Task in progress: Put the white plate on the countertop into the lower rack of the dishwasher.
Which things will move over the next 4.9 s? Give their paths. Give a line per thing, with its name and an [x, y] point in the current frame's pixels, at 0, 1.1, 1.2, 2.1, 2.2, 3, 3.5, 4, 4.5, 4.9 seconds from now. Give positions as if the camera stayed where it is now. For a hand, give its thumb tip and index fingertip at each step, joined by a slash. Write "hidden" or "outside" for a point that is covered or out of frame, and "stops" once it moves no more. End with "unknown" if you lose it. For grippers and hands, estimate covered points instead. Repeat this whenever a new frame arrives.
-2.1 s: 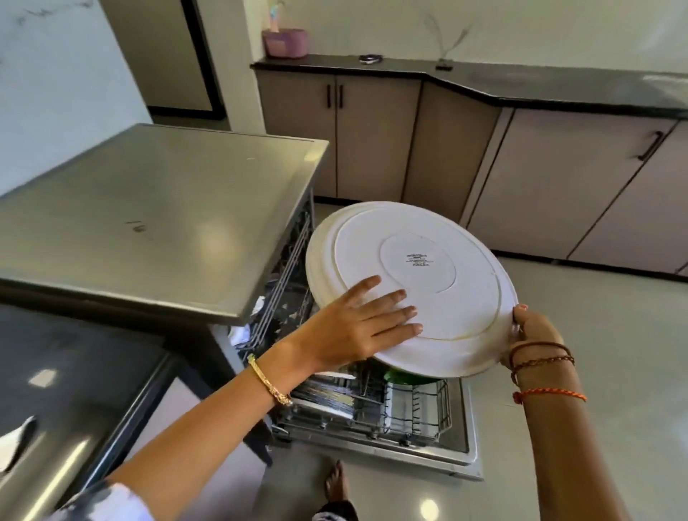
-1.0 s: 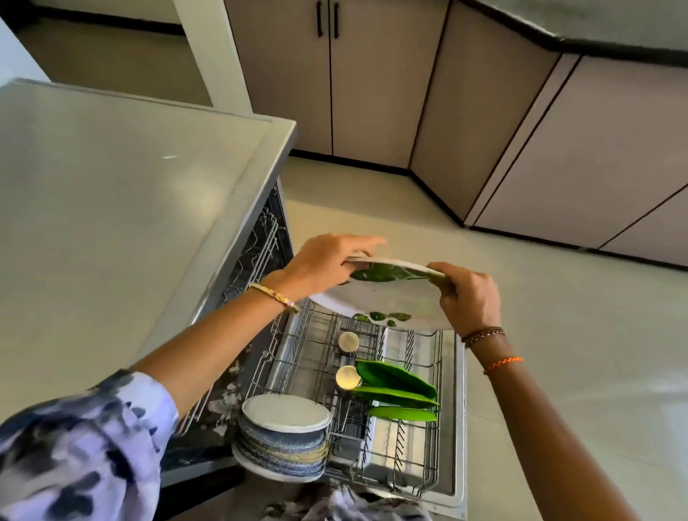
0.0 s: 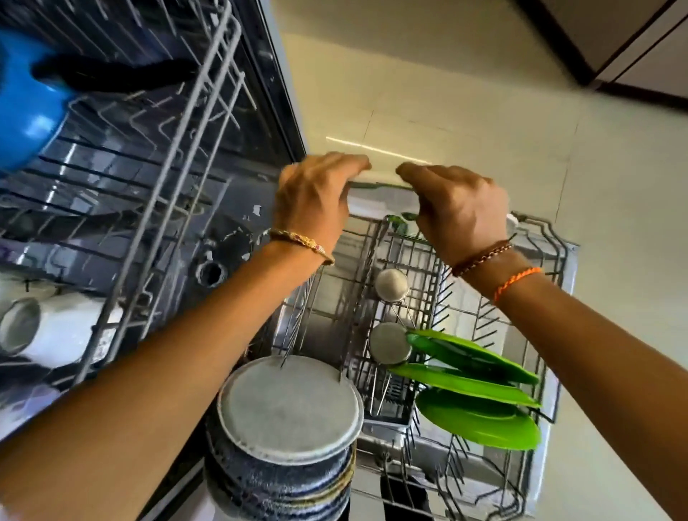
white plate with green leaf print: [387, 200] [350, 179] [351, 183] [386, 190] [379, 188] [376, 183] [376, 185] [368, 185] [385, 198] [385, 198]
left hand: [342, 177]/[361, 162] [287, 192]/[304, 122] [290, 201]/[305, 144] [323, 205]/[344, 139] [321, 209]/[332, 136] [328, 208]/[349, 139] [288, 230]/[295, 149] [300, 222]/[289, 147] [329, 254]/[322, 186] [478, 512]/[415, 400]
right hand: [418, 184]/[400, 174] [382, 145]/[352, 129] [386, 156]/[349, 134] [415, 170]/[385, 152] [404, 161]/[374, 145] [453, 190]/[454, 179] [412, 214]/[404, 166] [429, 201]/[422, 135] [509, 230]/[500, 194] unknown

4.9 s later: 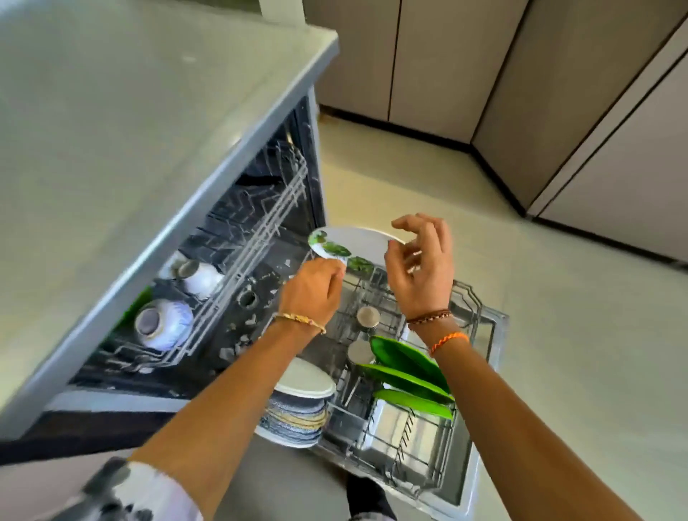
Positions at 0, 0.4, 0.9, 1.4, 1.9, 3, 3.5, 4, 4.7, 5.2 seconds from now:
left hand: [341, 264]/[340, 272] outside unknown
right hand: [395, 238]/[391, 222] outside unknown

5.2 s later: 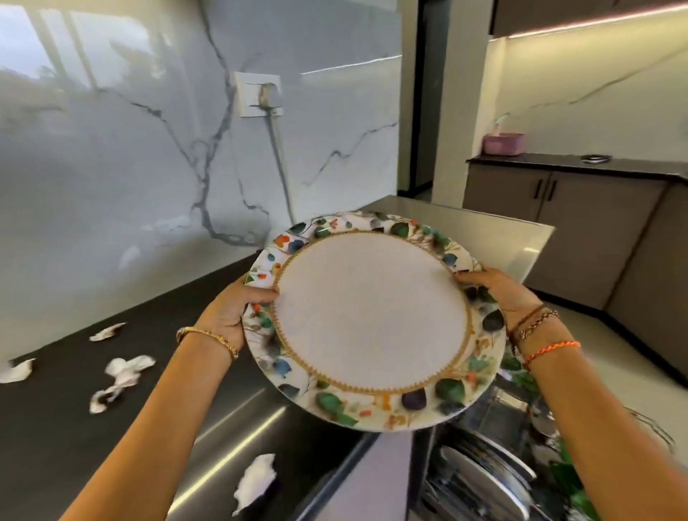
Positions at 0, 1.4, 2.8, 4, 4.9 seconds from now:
white plate with colorful floral rim: [373, 320] outside [621, 387] [626, 403] [631, 401]
left hand: [277, 302]/[288, 279] [670, 279]/[683, 278] [585, 364]/[598, 362] [592, 378]/[599, 369] [591, 397]/[595, 367]
right hand: [450, 274]/[449, 274] outside [639, 377]/[631, 367] [650, 393]/[643, 378] [677, 436]/[682, 401]

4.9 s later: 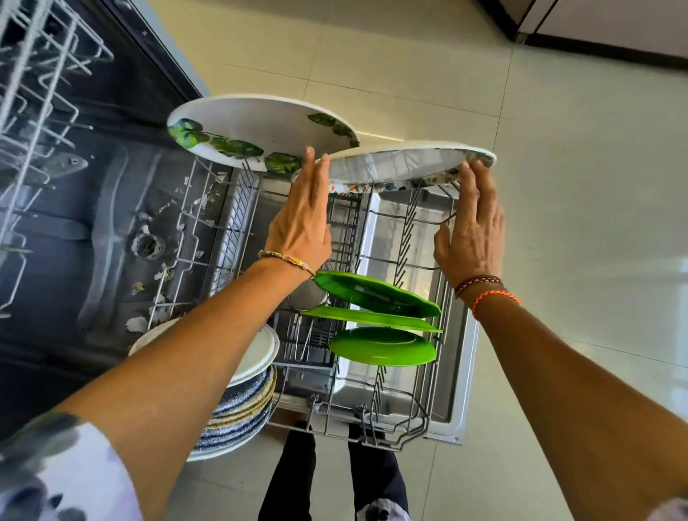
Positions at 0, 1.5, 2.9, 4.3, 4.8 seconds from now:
white plate with colorful floral rim: [403, 165] [343, 95] stops
gray wire lower dishwasher rack: [312, 295] [312, 295] [312, 295] [286, 258] [280, 257]
left hand: [321, 215]/[318, 147] outside [448, 346]/[453, 348] unknown
right hand: [450, 230]/[467, 164] outside [489, 270]/[479, 268] [407, 239]/[404, 236] [393, 231]/[390, 223]

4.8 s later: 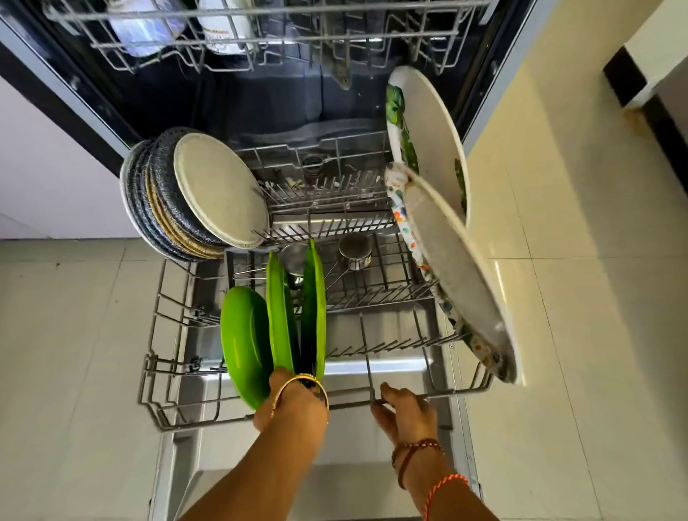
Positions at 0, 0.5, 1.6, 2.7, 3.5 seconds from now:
gray wire lower dishwasher rack: [323, 274] [325, 272] [314, 289] [312, 299] [310, 294]
right hand: [373, 392]/[384, 387] [379, 385]/[386, 384] [365, 436]/[362, 441] [356, 451]/[357, 451] [365, 456]/[358, 461]

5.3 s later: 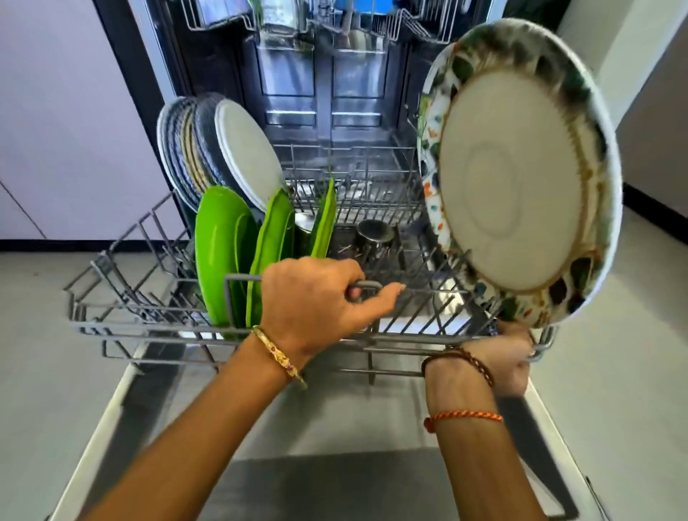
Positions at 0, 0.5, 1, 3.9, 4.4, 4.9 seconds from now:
gray wire lower dishwasher rack: [333, 247] [334, 241] [330, 244] [315, 257] [314, 260] [312, 263]
left hand: [397, 279]/[350, 297] [396, 256]/[351, 280] [392, 244]/[344, 270] [149, 318]/[136, 325] unknown

